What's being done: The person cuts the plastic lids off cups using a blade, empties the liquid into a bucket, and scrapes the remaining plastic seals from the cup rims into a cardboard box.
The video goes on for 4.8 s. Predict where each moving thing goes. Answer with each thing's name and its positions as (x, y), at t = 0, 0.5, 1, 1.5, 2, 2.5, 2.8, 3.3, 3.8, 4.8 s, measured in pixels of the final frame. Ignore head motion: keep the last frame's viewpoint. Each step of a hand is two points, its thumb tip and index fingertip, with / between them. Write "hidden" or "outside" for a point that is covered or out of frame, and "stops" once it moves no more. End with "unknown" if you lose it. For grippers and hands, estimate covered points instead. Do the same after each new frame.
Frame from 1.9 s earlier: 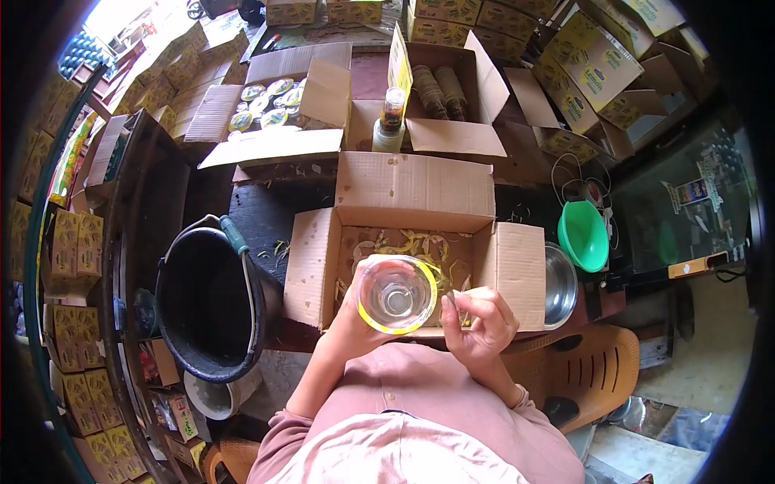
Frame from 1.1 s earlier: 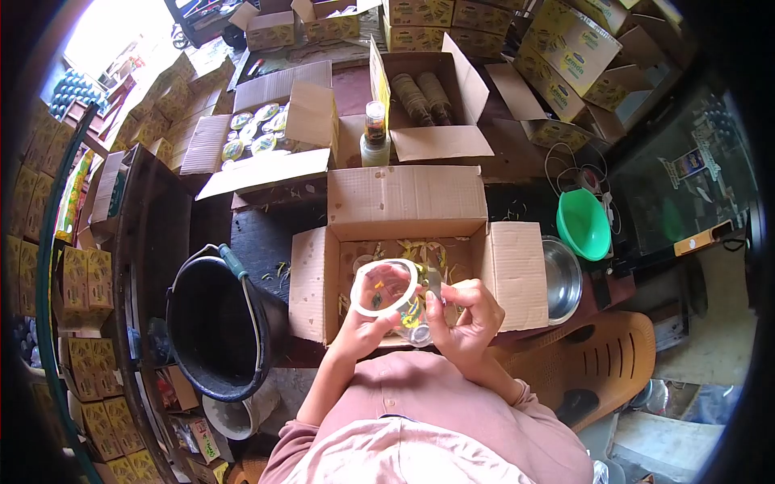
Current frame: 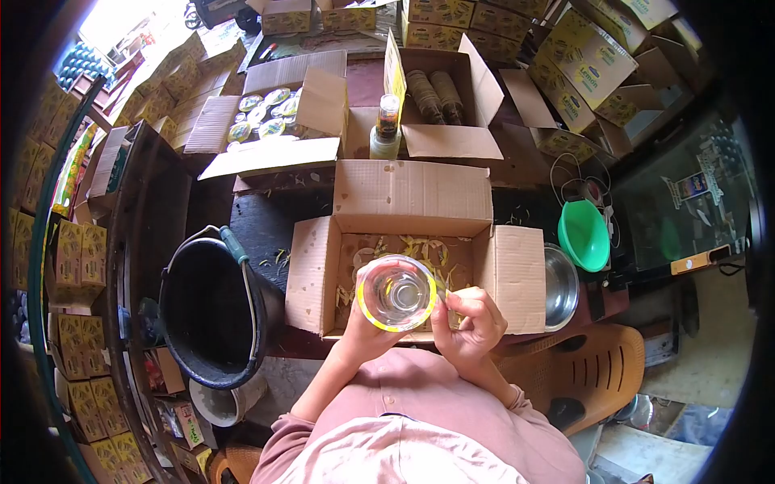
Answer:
clear plastic cup with yellow rim: (397, 293) (401, 299) (367, 299) (342, 287) (344, 304) (356, 306) (358, 303) (363, 271) (353, 278) (200, 302)
small metal blade: (443, 294) (450, 283) (450, 273) (442, 287) (494, 304) (501, 306) stops
left hand: (422, 318)/(397, 265) (429, 327)/(407, 273) (386, 325)/(371, 265) (364, 292)/(343, 255) (355, 303)/(341, 271) (367, 307)/(355, 274) (373, 310)/(360, 271) (403, 301)/(360, 249) (378, 298)/(351, 246) (187, 318)/(193, 285)
right hand: (438, 300)/(446, 298) (444, 296)/(455, 291) (446, 287)/(449, 257) (445, 293)/(446, 258) (495, 305)/(505, 286) (500, 307)/(512, 291) (505, 302)/(514, 295) (410, 302)/(413, 288) (420, 294)/(424, 288) (428, 287)/(431, 279)

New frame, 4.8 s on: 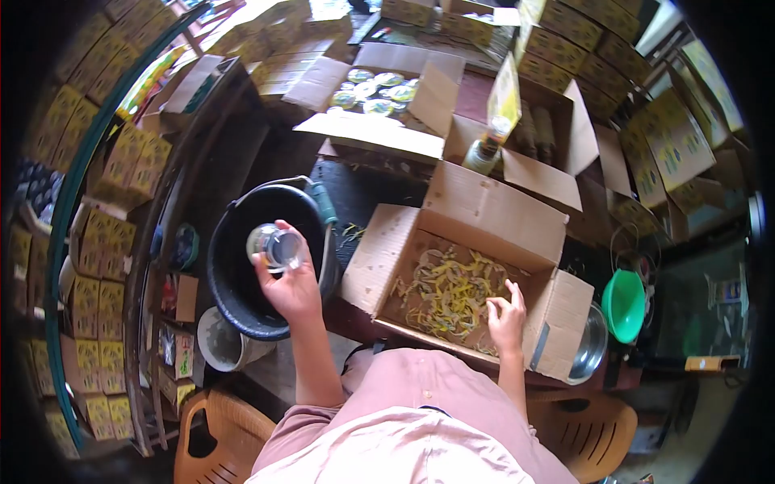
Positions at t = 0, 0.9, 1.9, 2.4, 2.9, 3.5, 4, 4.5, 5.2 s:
clear plastic cup with yellow rim: (275, 247) (378, 259) (293, 278) (492, 110) (490, 140) hidden hidden hidden hidden
stack of nested plastic cups: (487, 148) (487, 148) (487, 148) (487, 148) (481, 150) (513, 146) (483, 193) (457, 198) (445, 198)
left hand: (255, 258)/(272, 228) (369, 269)/(363, 224) (412, 298)/(399, 267) (405, 268)/(396, 250) (393, 240)/(384, 224) (415, 234)/(409, 216) (408, 183)/(407, 170) (377, 200)/(376, 191) (375, 202)/(365, 199)
right hand: (488, 306)/(493, 299) (489, 292)/(486, 274) (318, 302)/(302, 278) (508, 122)/(522, 111) (488, 139)/(495, 125) (543, 170)/(552, 173) (553, 211)/(551, 203) (535, 209)/(534, 200) (525, 209)/(525, 201)

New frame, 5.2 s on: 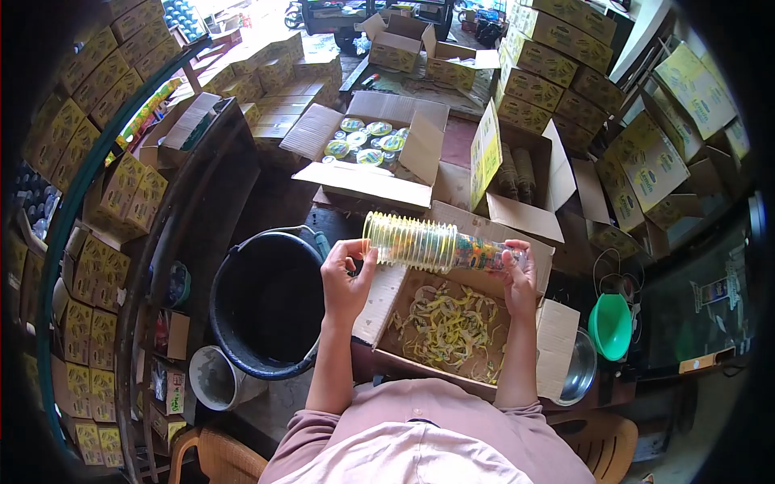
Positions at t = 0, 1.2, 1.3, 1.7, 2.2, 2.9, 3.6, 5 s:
stack of nested plastic cups: (437, 246) (427, 246) (427, 247) (425, 247) (423, 248) (417, 247) (416, 248) (464, 178)
left hand: (376, 252)/(367, 249) (386, 258)/(358, 249) (388, 259)/(357, 249) (390, 260)/(356, 249) (399, 263)/(356, 247) (406, 266)/(350, 236) (419, 273)/(337, 236) (303, 301)/(292, 291)
right hand: (509, 251)/(509, 244) (496, 252)/(498, 245) (496, 252)/(497, 245) (493, 254)/(496, 246) (493, 255)/(495, 248) (486, 256)/(489, 248) (484, 259)/(487, 252) (414, 162)/(404, 141)

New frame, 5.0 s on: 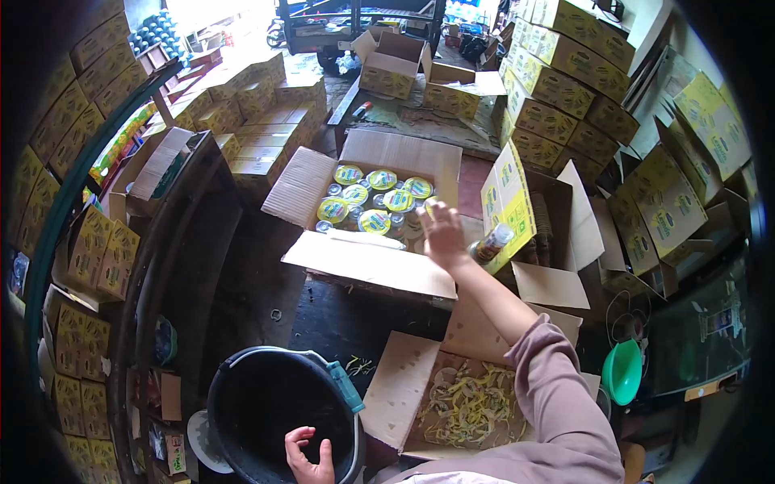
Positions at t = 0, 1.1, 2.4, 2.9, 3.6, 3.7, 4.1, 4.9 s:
small metal blade: (561, 447) (561, 447) (561, 447) (561, 447) (561, 447) (561, 447) (560, 441) (574, 427)
plastic cup with yellow lemon lid: hidden (434, 212) outside (436, 471) (444, 474) (445, 475) (453, 478) outside
left hand: (326, 441)/(310, 430) (333, 442)/(318, 429) outside/(436, 463) (449, 476)/(446, 460) outside/(448, 469) outside/(449, 469) outside/(458, 470) outside
right hand: (434, 237)/(422, 211) (412, 242)/(423, 208) (554, 440)/(561, 433) (550, 441)/(556, 434) (547, 444)/(551, 436) (548, 443)/(550, 436) (557, 430)/(557, 430) (570, 412)/(576, 407)

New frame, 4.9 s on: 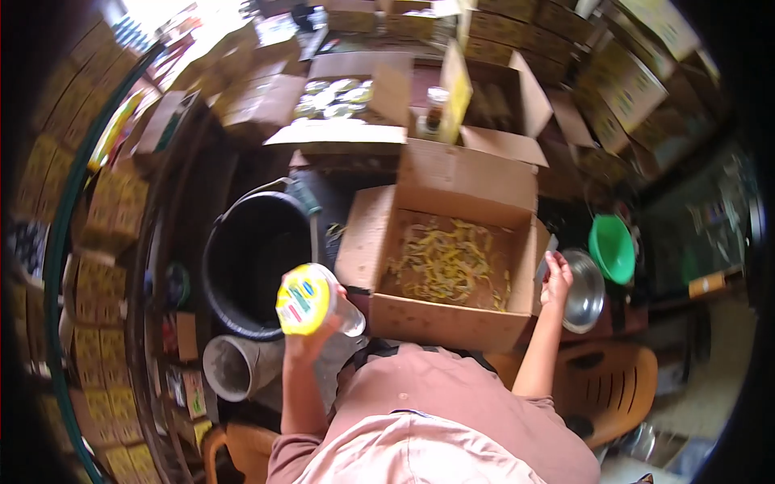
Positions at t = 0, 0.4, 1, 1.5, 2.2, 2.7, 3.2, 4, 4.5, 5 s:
small metal blade: (546, 258) (250, 250) (164, 276) (172, 271) (173, 267) (170, 282) (185, 280) (269, 237) (443, 276) (461, 295)
plastic cup with yellow lemon lid: (315, 302) (236, 272) (238, 271) (241, 270) (241, 271) (247, 281) (249, 280) (258, 279) (247, 272) (232, 270)
left hand: (338, 319)/(320, 281) (256, 279)/(226, 260) (259, 276)/(224, 256) (261, 276)/(224, 255) (261, 281)/(231, 255) (261, 297)/(246, 262) (265, 297)/(249, 262) (275, 285)/(261, 262) (263, 285)/(253, 260) (248, 280)/(242, 257)
right hand: (544, 254)/(551, 251) (306, 224)/(301, 200) (245, 265)/(223, 263) (250, 265)/(227, 267) (272, 250)/(247, 255) (258, 272)/(238, 281) (270, 267)/(251, 276) (346, 237)/(340, 211) (463, 275)/(472, 259) (472, 290)/(475, 277)

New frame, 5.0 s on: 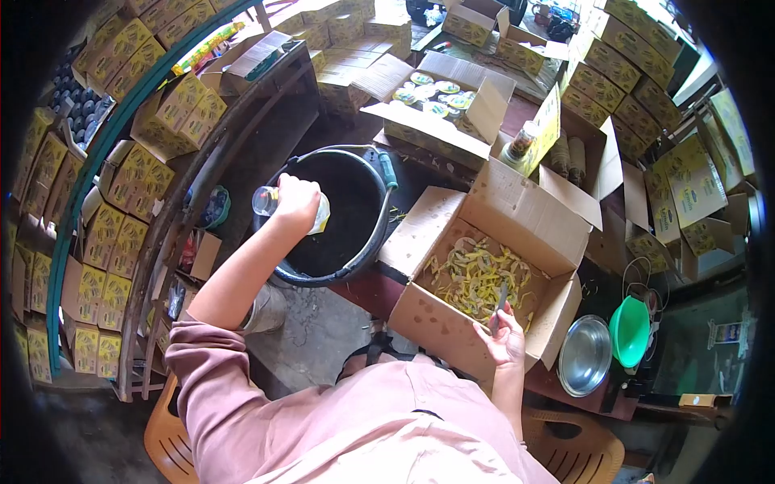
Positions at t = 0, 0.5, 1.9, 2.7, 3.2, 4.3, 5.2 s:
small metal blade: (499, 307) (528, 303) (535, 322) (548, 301) (549, 315) (558, 278) (555, 283)
plastic cup with yellow lemon lid: (292, 207) (297, 245) (309, 241) (299, 256) (310, 255) (538, 272) (540, 272)
left hand: (304, 222)/(306, 199) (309, 265)/(299, 242) (315, 268)/(293, 248) (308, 266)/(291, 248) (318, 264)/(306, 250) (533, 297)/(543, 252) (537, 294)/(545, 265)
right hand: (501, 313)/(508, 302) (528, 316)/(535, 304) (535, 327)/(540, 318) (546, 309)/(553, 303) (547, 322)/(555, 316) (572, 300)/(575, 288) (562, 302)/(565, 291)

